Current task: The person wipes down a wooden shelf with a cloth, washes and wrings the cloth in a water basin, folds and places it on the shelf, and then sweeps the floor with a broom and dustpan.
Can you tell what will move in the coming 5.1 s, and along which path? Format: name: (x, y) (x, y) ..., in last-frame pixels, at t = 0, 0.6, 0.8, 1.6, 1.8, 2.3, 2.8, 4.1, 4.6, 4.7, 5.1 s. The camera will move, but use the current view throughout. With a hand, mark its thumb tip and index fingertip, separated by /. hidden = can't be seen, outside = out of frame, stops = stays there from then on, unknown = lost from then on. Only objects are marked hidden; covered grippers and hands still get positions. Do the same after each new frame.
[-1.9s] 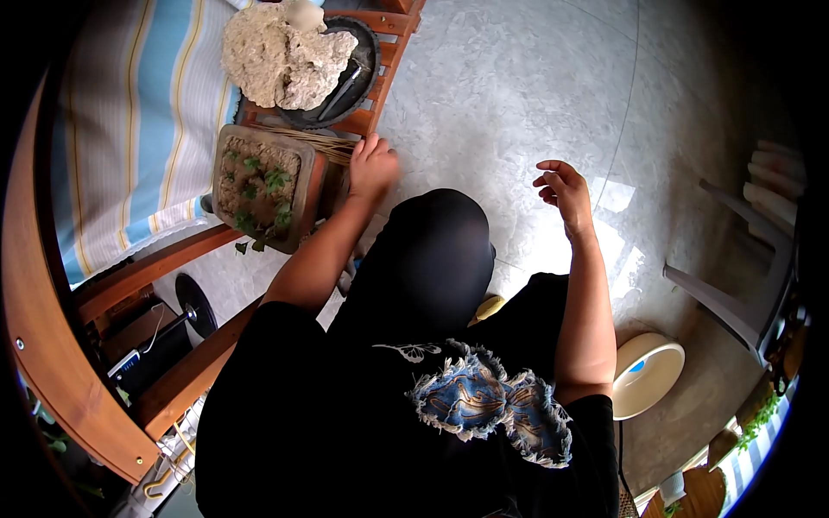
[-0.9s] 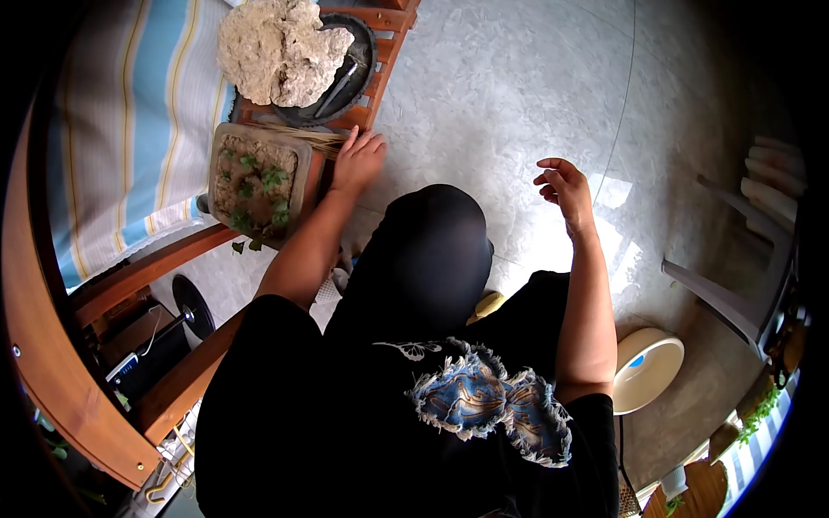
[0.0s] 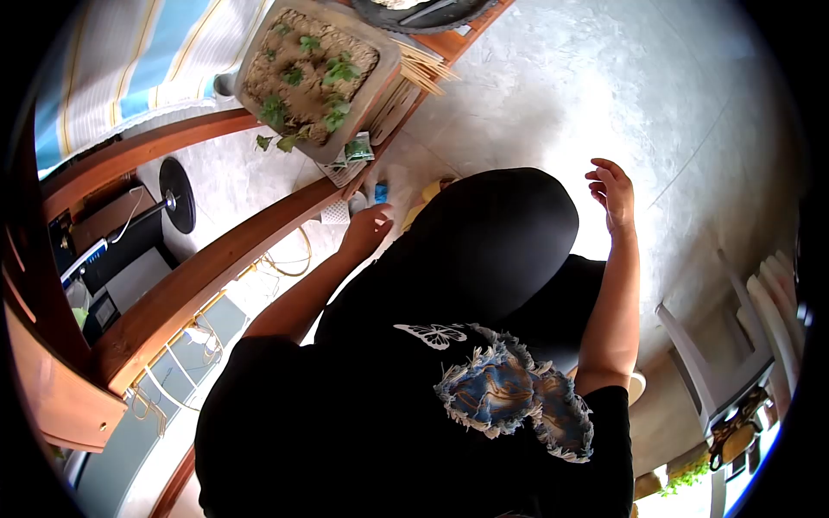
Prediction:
small blue container: (381, 192) (415, 176) (404, 116) (413, 107) (413, 107) (413, 107) (413, 107) hidden hidden hidden hidden
left hand: (392, 221)/(392, 207) (411, 183)/(415, 161) (408, 135)/(418, 112) (478, 128)/(483, 119) (619, 151)/(620, 125) (638, 254)/(646, 272) (621, 357)/(629, 307) unknown
right hand: (599, 170)/(590, 162) (607, 182)/(600, 172) (609, 182)/(602, 172) (621, 185)/(614, 171) (627, 180)/(621, 169) (626, 221)/(626, 207) (653, 480)/(697, 441) outside (231, 481)/(237, 477) (225, 471)/(230, 467) (201, 468)/(207, 464)

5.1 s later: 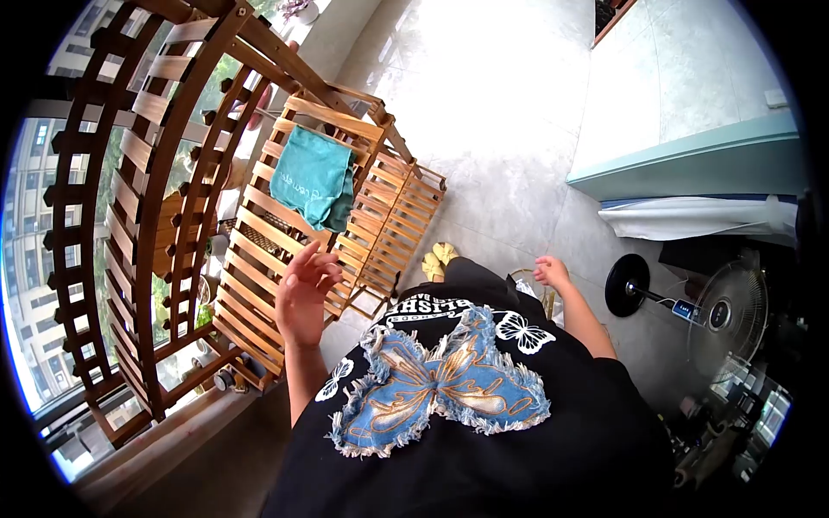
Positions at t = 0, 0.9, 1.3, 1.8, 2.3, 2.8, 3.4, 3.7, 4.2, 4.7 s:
gray long-handled broom: hidden (283, 124) (283, 124) (283, 124) (283, 124) (283, 124) (283, 124) (283, 124) (272, 111) (259, 90)
left hand: (291, 279)/(317, 242) (489, 42)/(478, 34) (444, 11)/(435, 5) (396, 0)/(391, 1) (370, 7)/(360, 11) outside outside (283, 32)/(282, 38) (219, 105)/(209, 117) (219, 106)/(217, 109)
right hand: (538, 266)/(535, 262) (593, 134)/(588, 134) (548, 75)/(541, 76) (543, 40)/(540, 43) outside outside outside outside outside outside

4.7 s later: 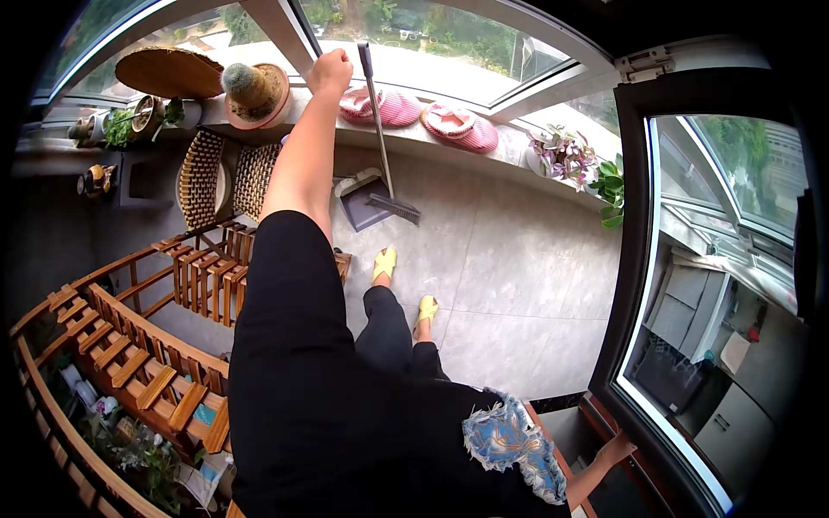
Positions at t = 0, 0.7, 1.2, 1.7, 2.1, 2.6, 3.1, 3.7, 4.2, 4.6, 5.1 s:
gray long-handled broom: (381, 140) (391, 154) (426, 229) (418, 238) (458, 318) (514, 357) (484, 383) (340, 439) (240, 428) (174, 388) (131, 336)
purple-gray long-handled dustpan: (364, 201) (364, 201) (364, 201) (364, 201) (370, 206) (402, 238) (411, 328) (286, 373) (199, 349) (178, 325) (157, 304)
left hand: (346, 68)/(342, 64) (406, 80)/(395, 79) (394, 187)/(415, 145) (376, 198)/(408, 165) (344, 209)/(355, 201) (435, 380)/(434, 367) (373, 468)/(365, 462) (259, 495)/(252, 491) (185, 472)/(182, 471) (138, 436)/(138, 436) (97, 385)/(98, 386)
right hand: (632, 419)/(638, 415) (497, 324)/(496, 312) (459, 261)/(437, 267) (444, 249)/(431, 252) (486, 372)/(480, 368) (518, 411)/(519, 396) (502, 429)/(502, 419) (369, 472)/(367, 464) (260, 465)/(257, 453) (178, 416)/(178, 414) (132, 363)/(132, 362)

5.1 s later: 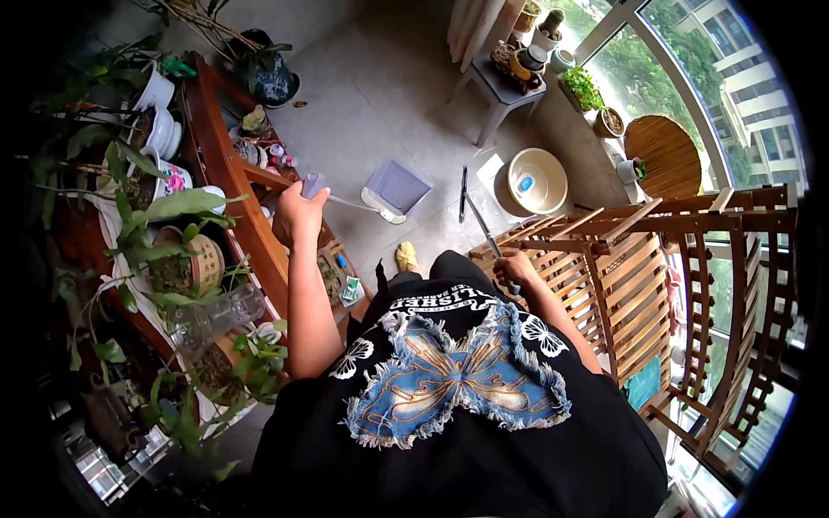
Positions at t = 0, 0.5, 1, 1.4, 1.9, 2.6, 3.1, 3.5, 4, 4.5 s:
gray long-handled broom: (483, 227) (443, 113) (344, 56) (297, 61) (309, 50) (374, 15) (307, 10) (362, 11) outside (388, 2)
purple-gray long-handled dustpan: (396, 190) (337, 49) outside outside outside outside (278, 16) (278, 13) (294, 5) (307, 8)
left hand: (326, 190)/(314, 188) (271, 71)/(261, 78) (233, 17)/(228, 20) (223, 19)/(219, 21) (219, 17)/(216, 19) (229, 21)/(225, 24) (238, 29)/(233, 32) (242, 29)/(237, 33) (252, 20)/(247, 23) (260, 19)/(256, 22)
right hand: (495, 265)/(496, 264) (453, 138)/(455, 136) (370, 67)/(376, 73) (319, 66)/(324, 69) (335, 47)/(340, 50) (397, 16)/(401, 18) (331, 7)/(334, 8) (382, 16)/(386, 19) outside/(360, 2) (396, 15)/(395, 18)

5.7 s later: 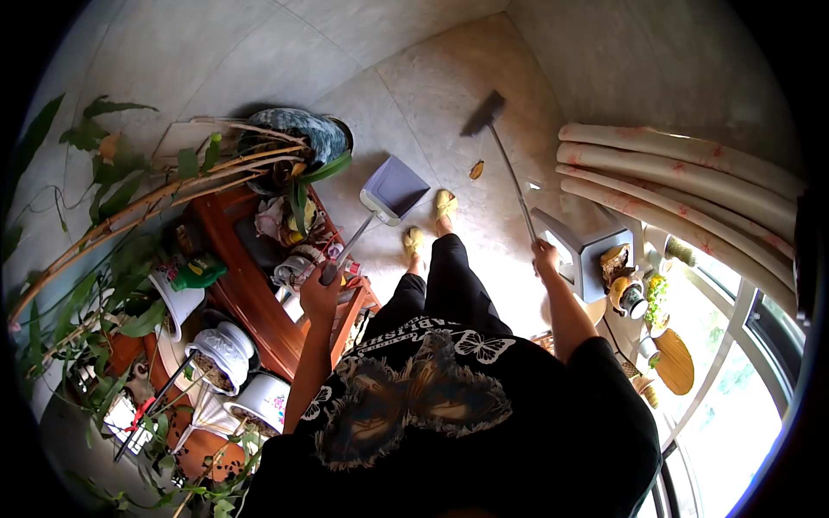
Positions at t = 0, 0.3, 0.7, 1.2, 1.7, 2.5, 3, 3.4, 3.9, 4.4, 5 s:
gray long-handled broom: (516, 185) (504, 194) (388, 154) (454, 202) (468, 215) (467, 158) (513, 85) (551, 86) (559, 196) (517, 269) (563, 280)
purple-gray long-handled dustpan: (394, 189) (379, 208) (376, 223) (367, 240) (378, 236) (409, 204) (439, 172) (463, 173) (488, 194) (482, 223) (467, 234)
left hand: (339, 275)/(329, 265) (334, 286)/(323, 279) (332, 306)/(321, 297) (333, 311)/(322, 302) (334, 305)/(323, 296) (346, 276)/(333, 270) (362, 273)/(348, 263) (377, 261)/(365, 251) (391, 252)/(382, 239) (386, 246)/(381, 231) (373, 244)/(359, 232)
right hand: (531, 241)/(531, 240) (515, 260)/(518, 253) (414, 200)/(417, 196) (495, 249)/(500, 239) (502, 277)/(507, 268) (506, 211)/(508, 205) (547, 119)/(548, 116) (573, 124)/(574, 125) (547, 242)/(546, 242) (493, 314)/(489, 312) (532, 330)/(548, 313)

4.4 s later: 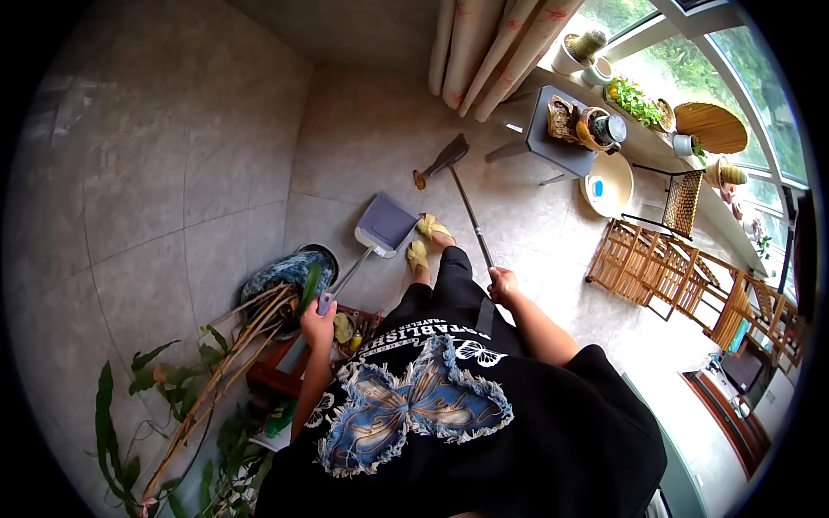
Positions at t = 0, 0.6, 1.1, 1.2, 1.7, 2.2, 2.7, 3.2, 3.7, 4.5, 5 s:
gray long-handled broom: (471, 218) (491, 189) (505, 167) (509, 168) (479, 166) (481, 228) (535, 254) (517, 248) (472, 259) (445, 248) (451, 212)
purple-gray long-handled dustpan: (385, 224) (386, 242) (382, 233) (380, 233) (386, 228) (391, 233) (391, 239) (390, 244) (384, 244) (373, 245) (370, 242)
right hand: (489, 268)/(489, 268) (513, 251)/(516, 224) (522, 212)/(520, 205) (523, 211)/(521, 205) (474, 211)/(477, 207) (498, 291)/(500, 267) (527, 293)/(528, 286) (509, 292)/(508, 288) (486, 302)/(488, 284) (455, 297)/(460, 279) (479, 257)/(475, 233)

